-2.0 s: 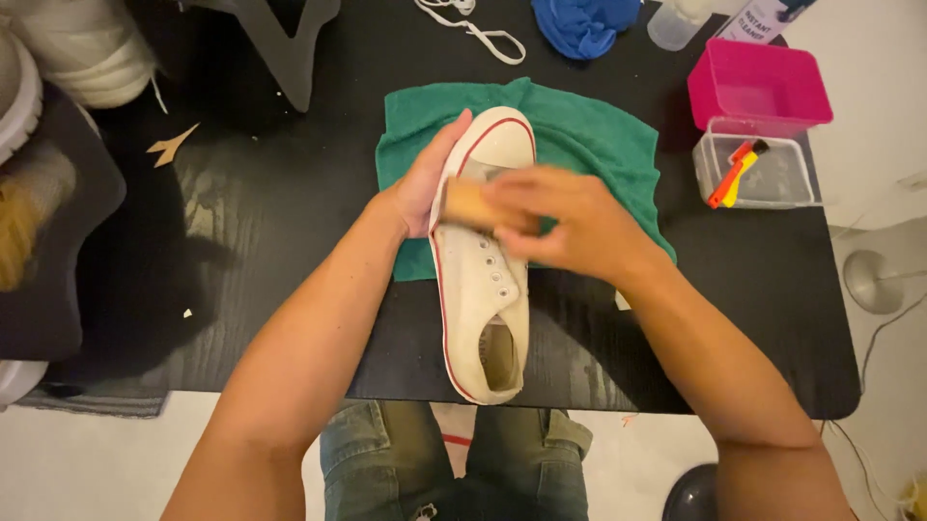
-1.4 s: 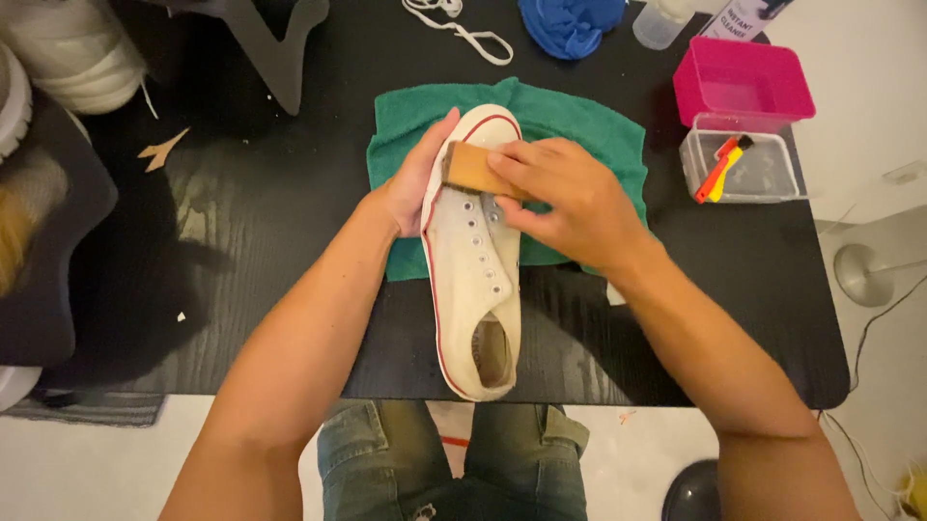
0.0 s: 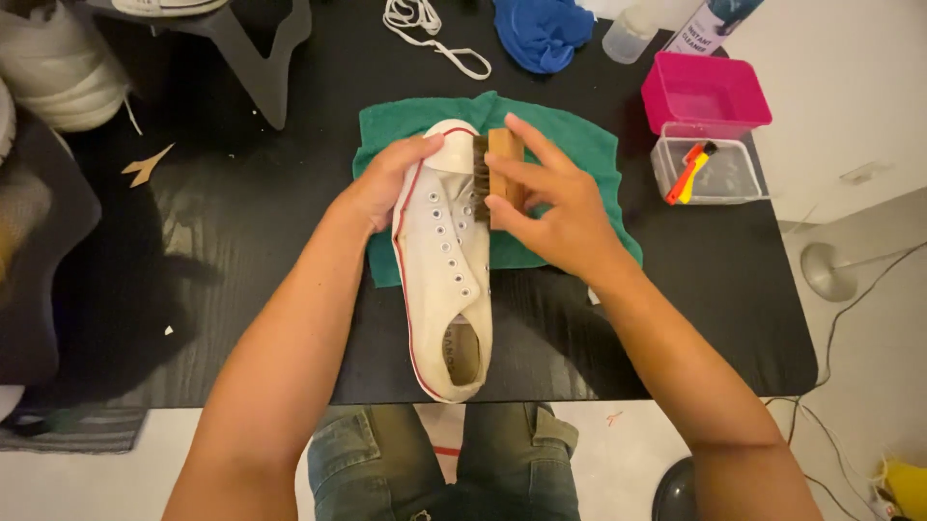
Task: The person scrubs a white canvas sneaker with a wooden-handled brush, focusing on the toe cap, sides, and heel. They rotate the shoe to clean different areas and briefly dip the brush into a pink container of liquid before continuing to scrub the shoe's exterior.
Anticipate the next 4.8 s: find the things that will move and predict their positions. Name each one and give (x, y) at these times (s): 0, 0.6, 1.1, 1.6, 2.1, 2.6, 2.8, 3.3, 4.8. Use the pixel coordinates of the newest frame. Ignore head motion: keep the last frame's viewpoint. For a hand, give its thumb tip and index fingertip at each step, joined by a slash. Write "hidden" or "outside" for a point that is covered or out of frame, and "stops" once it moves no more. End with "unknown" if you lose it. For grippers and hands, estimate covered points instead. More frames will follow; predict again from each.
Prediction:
white canvas sneaker without laces: (445, 263) (430, 276) stops
wooden shoe brush: (498, 178) (470, 209) (466, 194) (468, 244) (467, 178) (474, 183) (474, 255) (492, 183) (482, 199)
green towel: (514, 185) (514, 185) (514, 185) (514, 185) (514, 185) (514, 185) (514, 185) (514, 185) (490, 185)
left hand: (449, 146)/(459, 152) (441, 142)/(452, 138) (445, 142)/(455, 144) (440, 141)/(457, 140) (440, 142)/(441, 175) (433, 141)/(454, 154) (431, 142)/(456, 159) (417, 128)/(439, 127) (369, 145)/(373, 149)
right hand: (496, 198)/(486, 160) (483, 267)/(466, 203) (473, 242)/(460, 188) (483, 301)/(442, 246) (472, 218)/(462, 169) (467, 221)/(462, 188) (494, 312)/(447, 263) (486, 240)/(468, 172) (482, 255)/(461, 169)

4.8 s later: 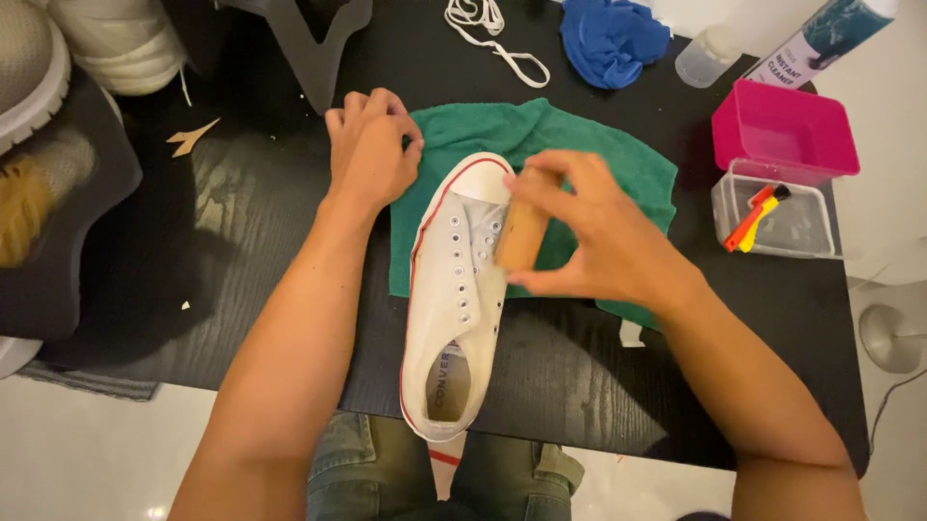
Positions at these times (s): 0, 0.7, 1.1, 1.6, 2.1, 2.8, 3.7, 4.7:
wooden shoe brush: (523, 221) (518, 201) (496, 261) (502, 187) (496, 196) (517, 256) (500, 238) (496, 203)
left hand: (413, 144)/(417, 149) (480, 158)/(481, 172) (471, 139)/(442, 168) (468, 135)/(478, 176) (447, 120)/(481, 184) (475, 136)/(456, 177) (473, 134)/(472, 178) (442, 118)/(480, 185)
right hand: (515, 281)/(506, 187) (506, 244)/(519, 147) (507, 317)/(480, 251) (497, 244)/(514, 149) (505, 251)/(500, 150) (524, 309)/(500, 216) (497, 282)/(489, 206) (502, 257)/(503, 175)

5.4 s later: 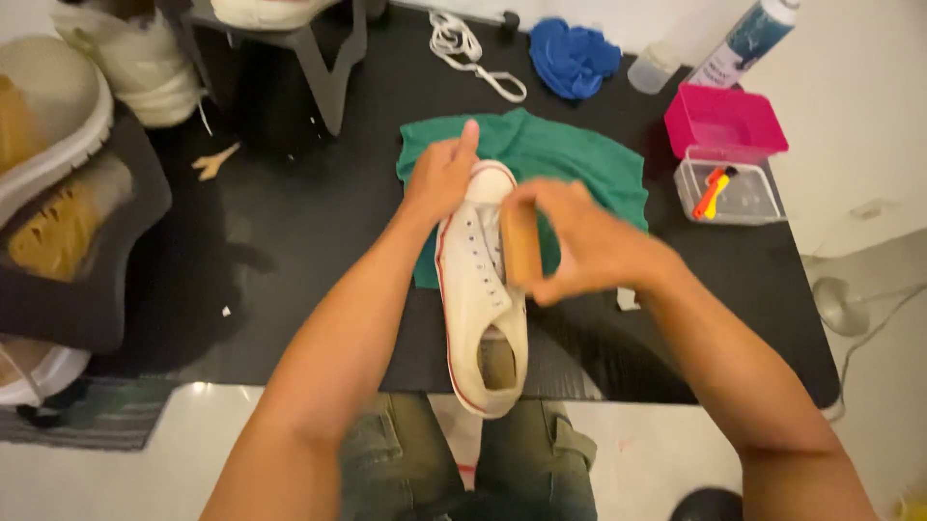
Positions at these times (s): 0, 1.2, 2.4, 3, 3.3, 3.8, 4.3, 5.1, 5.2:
white canvas sneaker without laces: (481, 289) (476, 201) (505, 158) (504, 153) (501, 154) (504, 155) (504, 152) (535, 169) (529, 164)
wooden shoe brush: (520, 243) (532, 210) (604, 167) (594, 178) (598, 176) (582, 191) (558, 227) (611, 177) (584, 220)
left hand: (473, 123)/(478, 173) (500, 159)/(469, 178) (533, 203)/(524, 227) (505, 181)/(547, 184) (485, 185)/(532, 183) (494, 186)/(543, 187) (469, 171)/(540, 179) (520, 196)/(537, 228) (523, 199)/(538, 227)
right hand: (534, 295)/(511, 205) (536, 255)/(543, 171) (576, 215)/(628, 152) (560, 232)/(613, 177) (563, 224)/(618, 180) (552, 240)/(599, 194) (529, 274)/(566, 223) (592, 212)/(638, 163) (568, 281)/(606, 206)

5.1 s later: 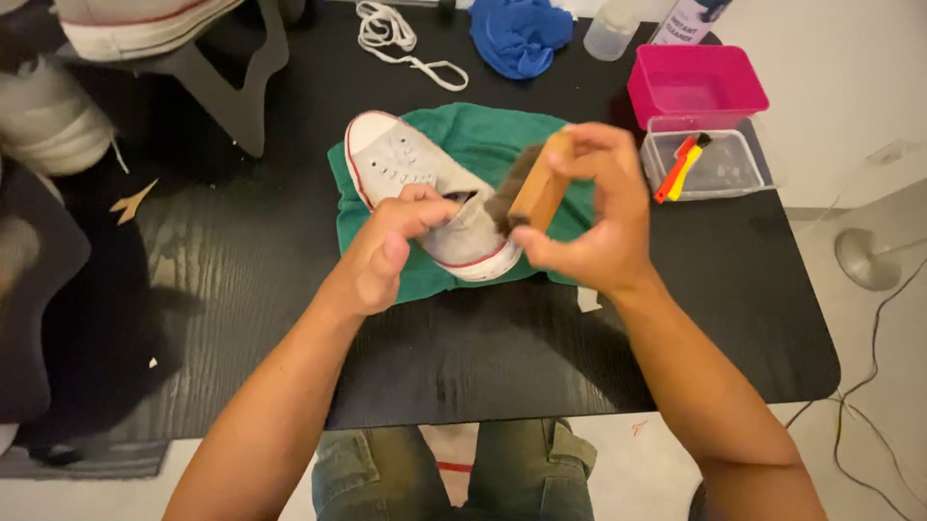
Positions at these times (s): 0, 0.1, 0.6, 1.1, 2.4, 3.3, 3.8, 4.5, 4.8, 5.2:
white canvas sneaker without laces: (430, 191) (419, 188) (420, 206) (426, 200) (502, 218) (494, 233) (494, 229) (518, 148) (527, 135) (545, 117)
wooden shoe brush: (532, 185) (499, 240) (513, 198) (516, 209) (560, 245) (557, 245) (550, 245) (602, 46) (621, 3) outside
left hand: (393, 235)/(458, 249) (391, 241)/(457, 250) (482, 313)/(436, 300) (478, 310)/(464, 262) (519, 399)/(538, 300) (472, 356)/(499, 270) (444, 344)/(491, 270) outside/(518, 143) (540, 16)/(493, 118) (531, 107)/(476, 130)
right hand: (518, 224)/(557, 167) (492, 309)/(518, 224) (515, 238)/(529, 173) (521, 267)/(525, 185) (567, 308)/(578, 237) (575, 322)/(575, 222) (536, 313)/(568, 227) (566, 148)/outside (568, 91)/outside (583, 47)/outside

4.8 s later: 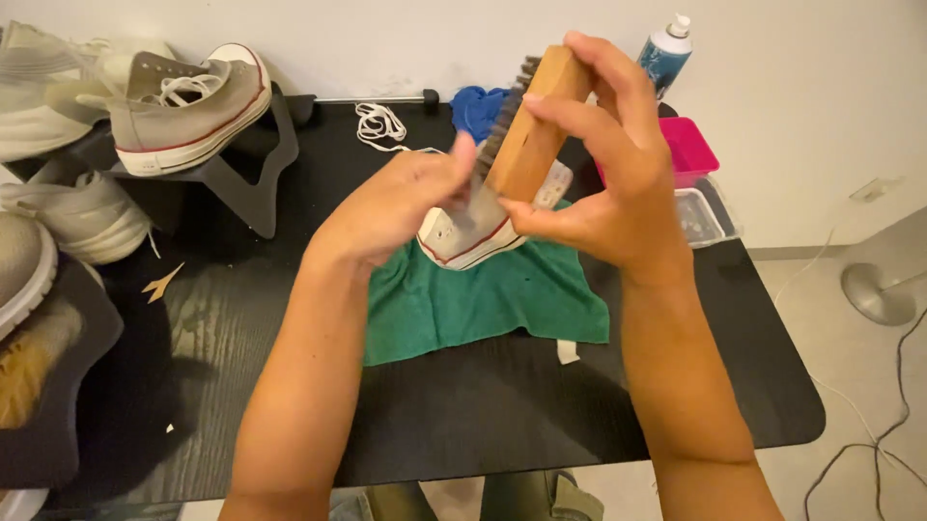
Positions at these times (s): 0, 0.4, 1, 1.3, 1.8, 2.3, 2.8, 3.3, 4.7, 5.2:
white canvas sneaker without laces: (475, 220) (491, 204) (456, 232) (448, 230) (435, 224) (430, 210) (419, 197) (418, 208) (387, 204) (391, 205)
wooden shoe brush: (532, 124) (596, 72) (515, 148) (491, 159) (478, 179) (477, 238) (457, 236) (453, 216) (426, 273) (403, 274)
left hand: (471, 137)/(449, 207) (477, 198)/(438, 216) (320, 101)/(492, 139) (335, 97)/(477, 142) (296, 82)/(429, 177) (270, 76)/(432, 147) (210, 81)/(443, 92) (254, 75)/(439, 100) (189, 84)/(414, 113) (237, 101)/(445, 139)
right hand: (506, 184)/(532, 105) (513, 152)/(623, 82) (501, 212)/(509, 144) (486, 214)/(484, 158) (479, 232)/(466, 187) (496, 297)/(460, 254) (485, 299)/(455, 246) (476, 280)/(449, 225) (445, 331)/(406, 286) (397, 306)/(385, 289)

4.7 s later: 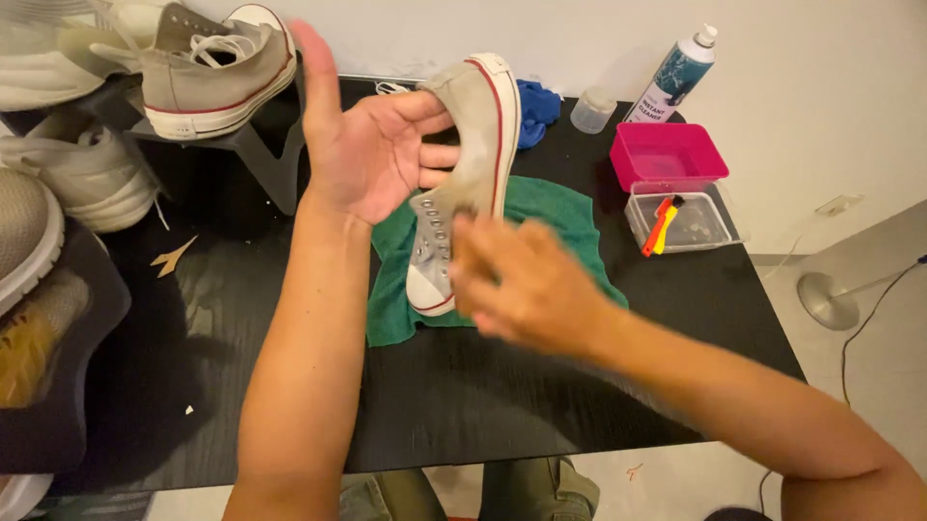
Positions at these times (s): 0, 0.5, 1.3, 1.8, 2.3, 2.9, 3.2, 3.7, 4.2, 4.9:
white canvas sneaker without laces: (466, 188) (474, 190) (476, 182) (467, 192) (500, 165) (499, 209) (498, 231) (498, 261) (497, 262) (496, 223)
wooden shoe brush: (472, 260) (457, 260) (465, 271) (495, 239) (486, 253) (547, 179) (577, 175) (568, 192) (593, 213) (585, 138)
left hand: (291, 46)/(496, 99) (346, 69)/(523, 127) (350, 66)/(512, 110) (340, 71)/(501, 108) (355, 51)/(525, 98) (402, 52)/(570, 114) (412, 78)/(579, 162) (447, 113)/(555, 226) (465, 152)/(559, 230) (427, 113)/(556, 169)
right hand: (483, 319)/(458, 272) (447, 292)/(442, 274) (474, 314)/(453, 280) (500, 284)/(491, 257) (492, 289)/(478, 259) (541, 239)/(550, 162) (571, 273)/(582, 138) (579, 258)/(573, 157) (595, 301)/(582, 181) (565, 205)/(566, 124)

